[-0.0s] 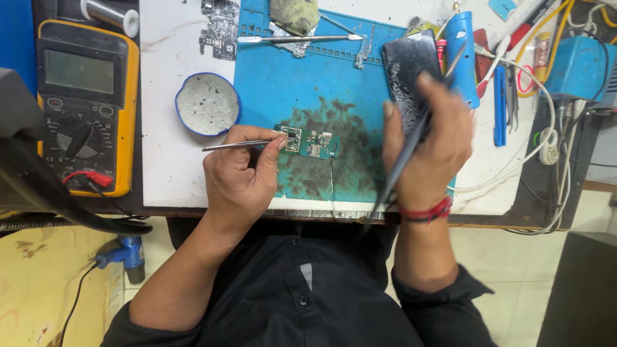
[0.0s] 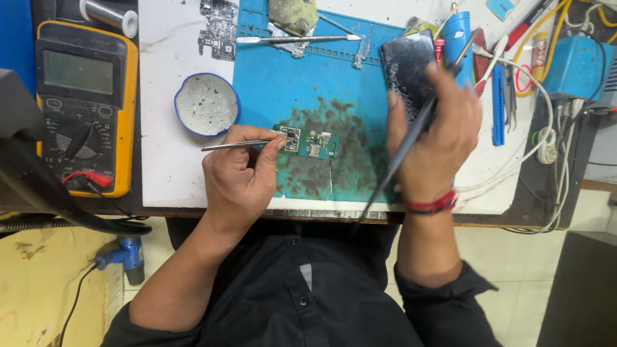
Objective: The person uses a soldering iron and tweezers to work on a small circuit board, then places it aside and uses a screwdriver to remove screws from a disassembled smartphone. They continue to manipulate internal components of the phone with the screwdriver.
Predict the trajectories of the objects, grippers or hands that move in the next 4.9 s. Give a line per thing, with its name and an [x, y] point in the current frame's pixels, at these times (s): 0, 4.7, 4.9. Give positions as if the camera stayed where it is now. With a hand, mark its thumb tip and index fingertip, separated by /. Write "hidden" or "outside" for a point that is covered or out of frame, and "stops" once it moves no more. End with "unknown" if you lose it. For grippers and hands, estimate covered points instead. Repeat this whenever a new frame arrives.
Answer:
grey soldering iron: [412, 135] [367, 184] [366, 185]
right hand: [392, 99]/[428, 71] [320, 156]/[325, 147] [319, 155]/[324, 147]

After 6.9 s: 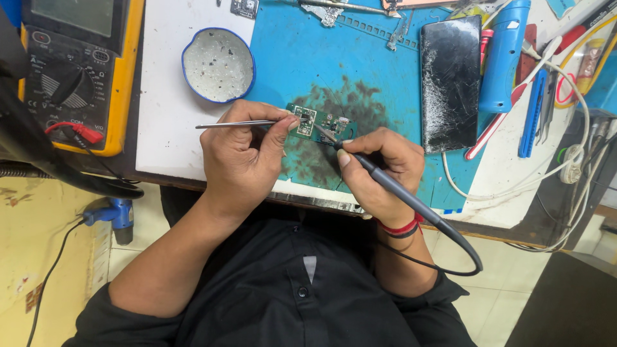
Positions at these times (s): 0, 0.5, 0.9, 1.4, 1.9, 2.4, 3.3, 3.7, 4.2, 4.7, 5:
grey soldering iron: [386, 180] [387, 183] [389, 183] [408, 170] [455, 115] [434, 118] [376, 199] stops
right hand: [345, 152]/[350, 146] [345, 155]/[350, 150] [344, 156]/[348, 154] [377, 133]/[378, 116] [470, 98]/[459, 58] [418, 85]/[412, 67] [340, 162]/[348, 161] [338, 162]/[346, 162] [333, 163]/[339, 161] stops

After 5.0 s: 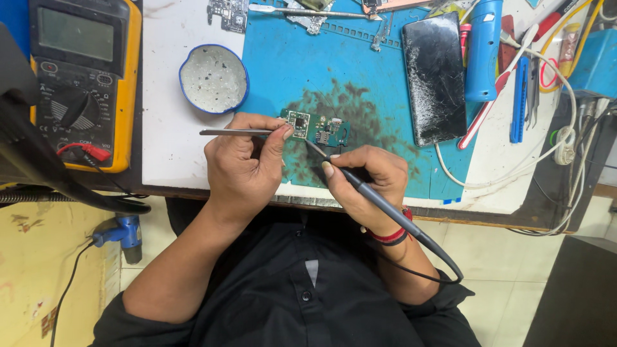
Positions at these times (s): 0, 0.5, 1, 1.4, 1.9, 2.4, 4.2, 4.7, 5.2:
grey soldering iron: [371, 195] [371, 193] [371, 193] [371, 191] [344, 192] [365, 171] hidden [382, 10] [549, 20]
metal tweezers: [246, 133] [246, 133] [246, 133] [246, 133] [240, 127] [237, 132] [264, 133] [266, 123] [264, 125]
double-ended metal spudger: [313, 13] [313, 13] [313, 13] [313, 13] [313, 13] [313, 13] [313, 13] [325, 74] [334, 64]
black phone screen with copper-coloured back: [397, 4] [397, 4] [397, 4] [397, 4] [397, 4] [397, 4] hidden [365, 0] outside
left hand: [287, 127]/[279, 125] [287, 128]/[279, 126] [287, 128]/[279, 126] [287, 128]/[279, 127] [281, 120]/[275, 116] [280, 124]/[272, 124] [300, 130]/[292, 126] stops
right hand: [329, 164]/[337, 161] [329, 163]/[336, 160] [329, 160]/[337, 157] [330, 160]/[338, 157] [322, 157]/[328, 141] [337, 145]/[362, 113] unknown

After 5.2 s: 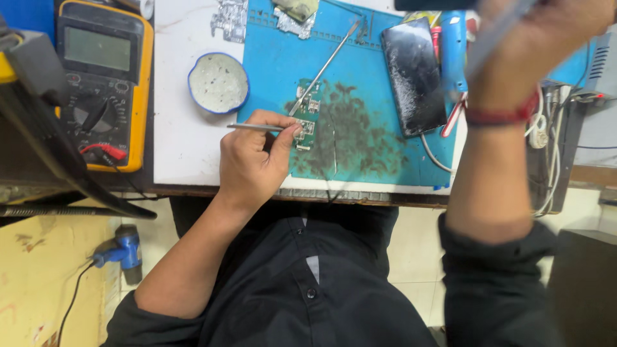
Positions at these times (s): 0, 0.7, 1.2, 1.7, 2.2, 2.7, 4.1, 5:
grey soldering iron: [506, 21] [424, 127] [420, 123] [422, 122] [321, 174] [378, 187] [378, 186] [381, 181]
metal tweezers: [263, 127] [256, 132] [255, 134] [254, 134] [214, 132] [251, 141] [254, 144] [260, 139]
black phone screen with copper-coloured back: [434, 4] [414, 70] [412, 71] [413, 70] [415, 77] stops
left hand: [296, 126]/[288, 125] [292, 129]/[285, 126] [291, 129]/[284, 128] [292, 130]/[285, 127] [254, 125]/[245, 119] [288, 133]/[281, 130] [290, 136]/[283, 133] [294, 132]/[289, 129]
right hand: outside [401, 105]/[445, 84] [394, 105]/[436, 80] [393, 105]/[443, 78] [293, 162]/[313, 126] [340, 155]/[349, 155] [340, 157]/[347, 156] [338, 150]/[344, 151]

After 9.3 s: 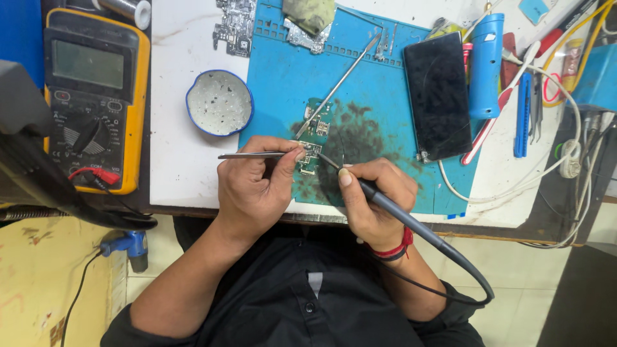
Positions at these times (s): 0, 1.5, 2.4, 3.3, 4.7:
grey soldering iron: [389, 205] [342, 178] [394, 206] stops
metal tweezers: [260, 155] [226, 189] [270, 169] stops
small green circuit board: [314, 136] [322, 146] [329, 152] stops
left hand: [298, 148]/[291, 145] [258, 170]/[249, 156] [306, 159]/[300, 153] stops
right hand: [346, 168]/[351, 170] [325, 161]/[334, 129] [350, 179]/[356, 175] stops

